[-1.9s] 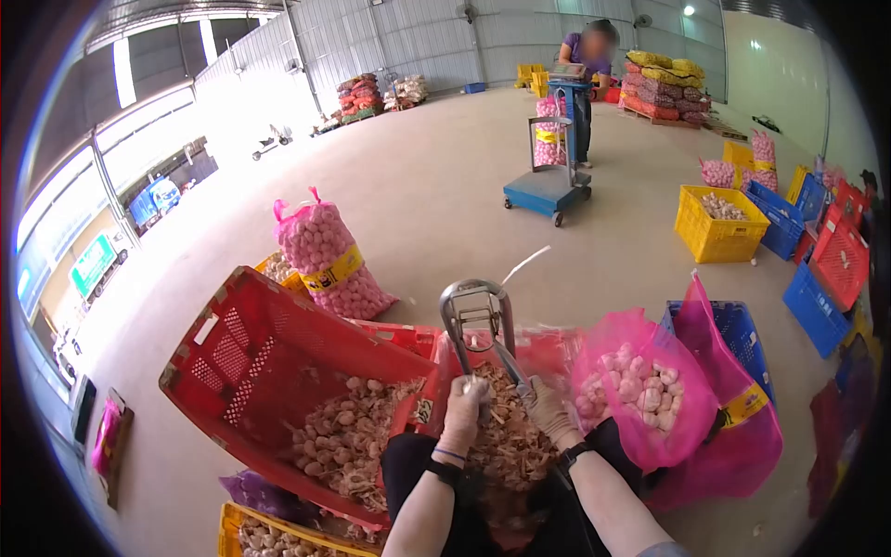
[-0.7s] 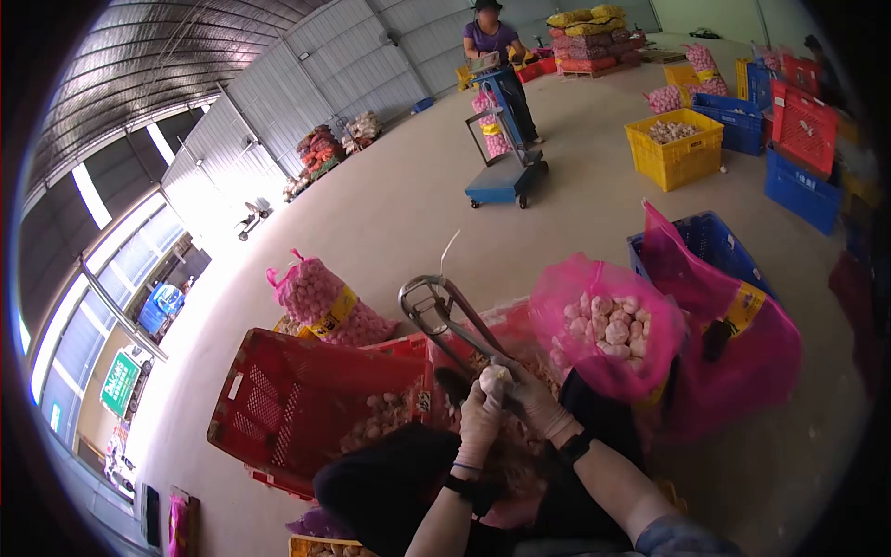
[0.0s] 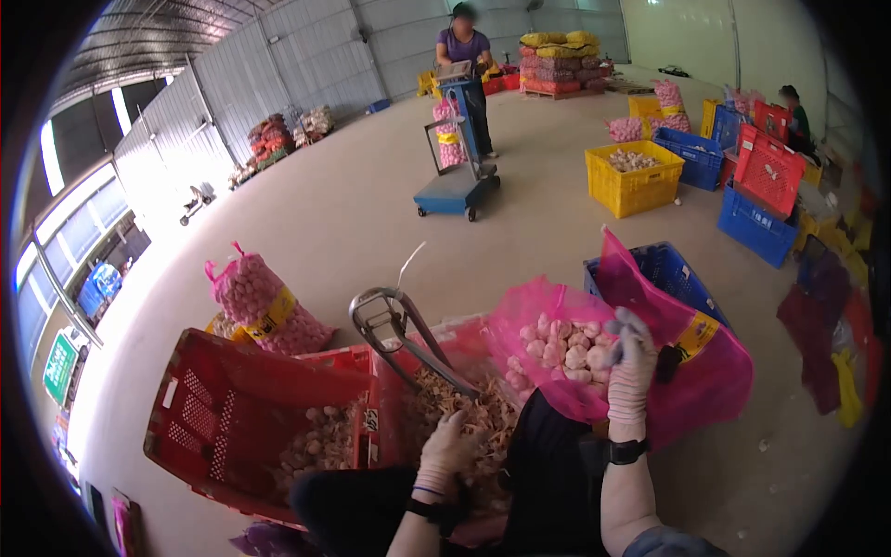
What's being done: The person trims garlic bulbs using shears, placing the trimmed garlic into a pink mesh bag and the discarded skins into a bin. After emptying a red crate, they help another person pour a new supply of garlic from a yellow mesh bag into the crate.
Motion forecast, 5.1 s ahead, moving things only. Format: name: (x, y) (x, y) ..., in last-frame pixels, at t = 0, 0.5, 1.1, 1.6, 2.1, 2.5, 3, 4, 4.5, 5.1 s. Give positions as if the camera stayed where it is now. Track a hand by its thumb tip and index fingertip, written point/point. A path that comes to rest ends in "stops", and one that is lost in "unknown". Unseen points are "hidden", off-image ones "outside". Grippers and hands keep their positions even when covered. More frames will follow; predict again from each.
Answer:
white garlic bulb: hidden hidden hidden (361, 413) (455, 408) (455, 421) (465, 409) (442, 446) (444, 445) hidden
left hand: (480, 431)/(464, 414) (308, 457)/(306, 459) (350, 485)/(345, 491) (354, 397)/(361, 398) (458, 411)/(450, 397) (446, 422)/(451, 421) (227, 475)/(234, 471) outside unknown
right hand: (626, 327)/(622, 311) (438, 438)/(435, 431) (447, 430)/(449, 424) (409, 424)/(406, 392) (447, 408)/(442, 406) (447, 438)/(436, 412) (454, 406)/(456, 399) (431, 440)/(435, 442) (432, 442)/(436, 444) (439, 444)/(442, 444)

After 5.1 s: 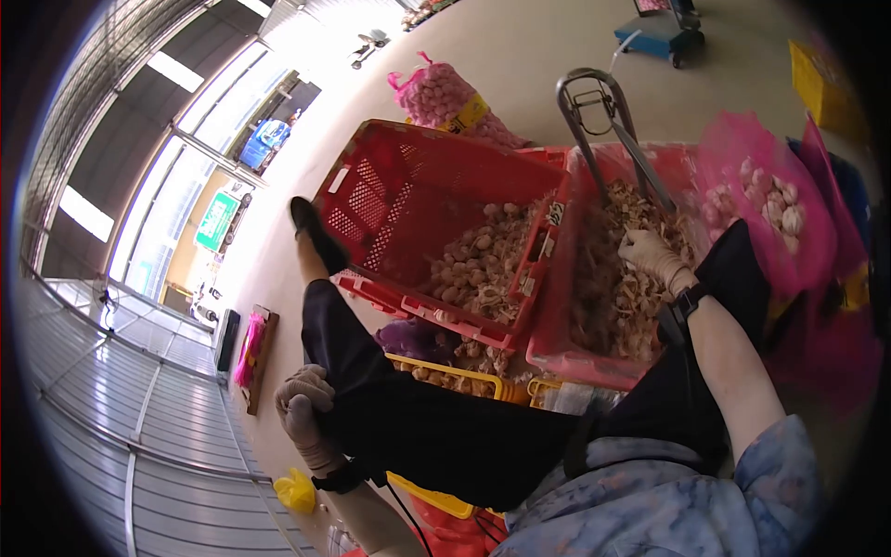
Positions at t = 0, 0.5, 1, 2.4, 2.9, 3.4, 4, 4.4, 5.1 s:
white garlic bulb: hidden hidden hidden hidden hidden (593, 276) (584, 268) (564, 257) (596, 268)
left hand: (296, 403)/(326, 404) (309, 380)/(329, 389) (312, 370)/(327, 370) (425, 426)/(422, 423) (407, 361)/(409, 357) (430, 305)/(437, 305) (566, 251)/(597, 253) (564, 251)/(568, 246) (595, 263)/(592, 249)
right hand: (622, 251)/(624, 254) (615, 255)/(618, 259) (618, 251)/(622, 255) (595, 260)/(601, 263) (606, 269)/(614, 271) (583, 259)/(587, 267) (575, 233)/(580, 237) (598, 247)/(598, 233) (603, 247)/(595, 260)

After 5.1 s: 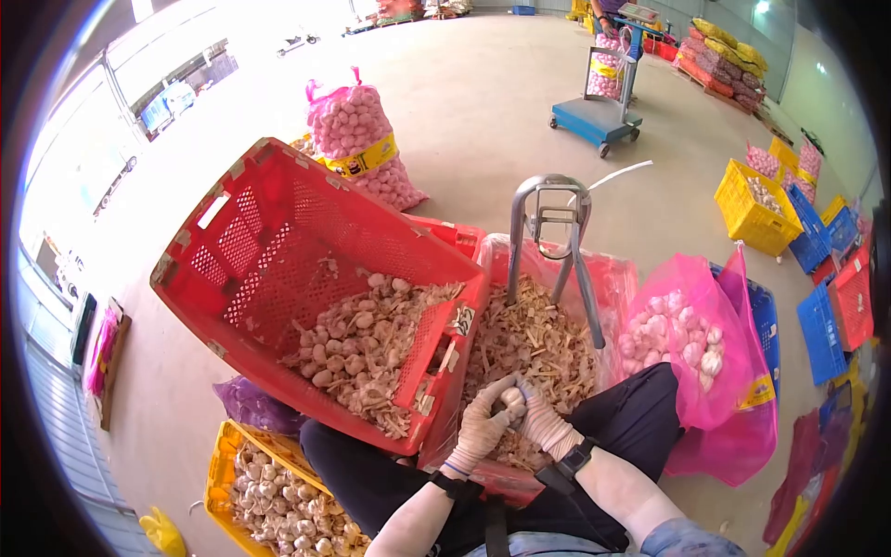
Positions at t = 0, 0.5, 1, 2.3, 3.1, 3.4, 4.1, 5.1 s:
white garlic bulb: (512, 400) (509, 394) (763, 310) hidden hidden hidden hidden hidden
white garlic bulb: hidden hidden hidden hidden (507, 368) (510, 378) (538, 366) (520, 303)
left hand: (517, 402)/(512, 382) (519, 402)/(508, 380) (493, 394)/(499, 394) (404, 333)/(405, 340) (524, 391)/(512, 362) (506, 382)/(497, 372) (549, 364)/(541, 346) (536, 320)/(525, 287)
right hand: (519, 373)/(508, 386) (517, 373)/(508, 392) (761, 313)/(761, 303) (517, 400)/(523, 396) (539, 347)/(531, 359) (507, 388)/(508, 360) (528, 358)/(530, 331) (601, 281)/(589, 297)

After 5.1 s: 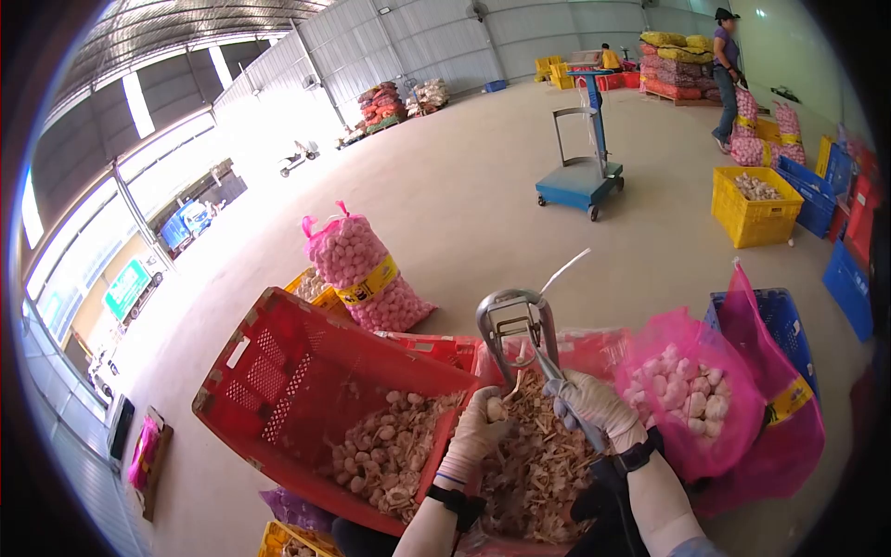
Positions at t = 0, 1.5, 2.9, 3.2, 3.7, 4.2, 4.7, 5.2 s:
white garlic bulb: (496, 408) (512, 431) (509, 375) (508, 373) (511, 373) (508, 372) (512, 375) (520, 412)
left hand: (513, 420)/(499, 393) (501, 421)/(517, 415) (499, 373)/(510, 363) (520, 375)/(513, 355) (526, 372)/(520, 374) (521, 374)/(511, 363) (528, 375)/(519, 363) (497, 395)/(512, 392)
right hand: (553, 380)/(551, 394) (532, 431)/(533, 414) (549, 389)/(552, 382) (548, 390)/(554, 385) (567, 378)/(559, 403) (557, 390)/(553, 407) (557, 397)/(567, 390) (530, 447)/(534, 428)

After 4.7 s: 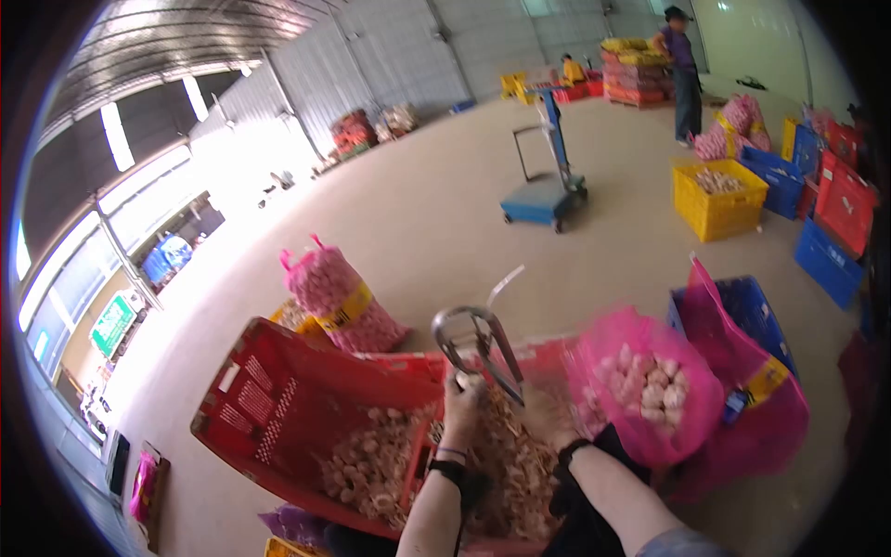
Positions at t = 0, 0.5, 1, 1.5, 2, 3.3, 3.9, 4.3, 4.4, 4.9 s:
white garlic bulb: (466, 380) (475, 412) (485, 444) (495, 477) (484, 488) (641, 378) hidden hidden hidden hidden
left hand: (480, 379)/(472, 369) (463, 402)/(475, 398) (494, 431)/(501, 425) (485, 483)/(492, 471) (448, 506)/(448, 497) (435, 479)/(444, 481) (452, 479)/(459, 483) (452, 476)/(461, 480) (428, 471)/(439, 476) (362, 461)/(361, 462)
right hand: (511, 398)/(522, 391) (483, 441)/(485, 424) (488, 422)/(487, 416) (484, 481)/(487, 467) (511, 462)/(468, 476) (633, 389)/(644, 359) (703, 424)/(701, 428) (619, 472)/(638, 458) (625, 441)/(635, 431) (486, 503)/(486, 500)

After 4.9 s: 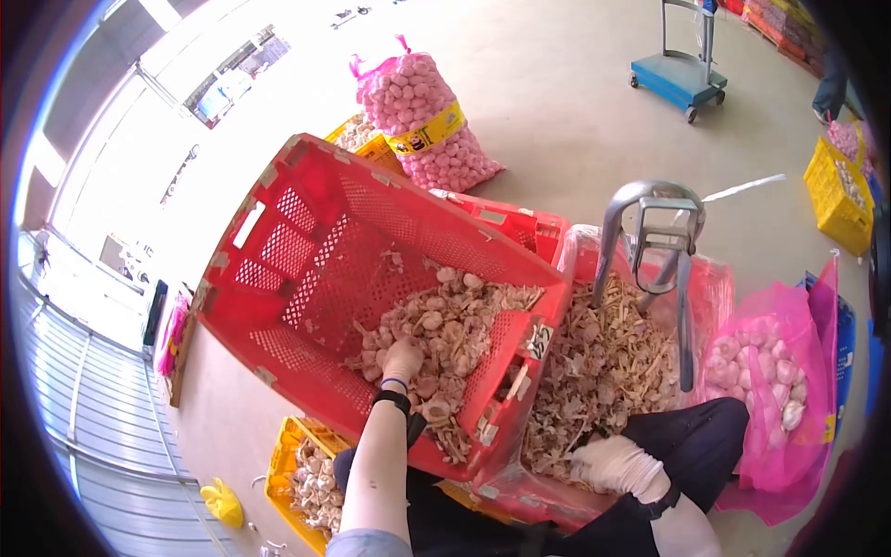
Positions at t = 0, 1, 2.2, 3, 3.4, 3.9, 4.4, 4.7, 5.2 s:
white garlic bulb: hidden (554, 405) (594, 407) (618, 328) (616, 322) (624, 309) (576, 366) (646, 390) hidden
left hand: (419, 346)/(416, 344) (536, 371)/(551, 385) (607, 415)/(605, 387) (635, 338)/(621, 305) (639, 337)/(620, 305) (652, 325)/(630, 299) (575, 341)/(594, 342) (581, 370)/(624, 369) (547, 358)/(563, 362)
right hand: (578, 469)/(575, 459) (544, 428)/(555, 387) (600, 391)/(589, 406) (717, 359)/(690, 375) (718, 360)/(690, 379) (721, 360)/(693, 380) (659, 379)/(687, 351) (665, 392)/(645, 367) (602, 454)/(606, 430)

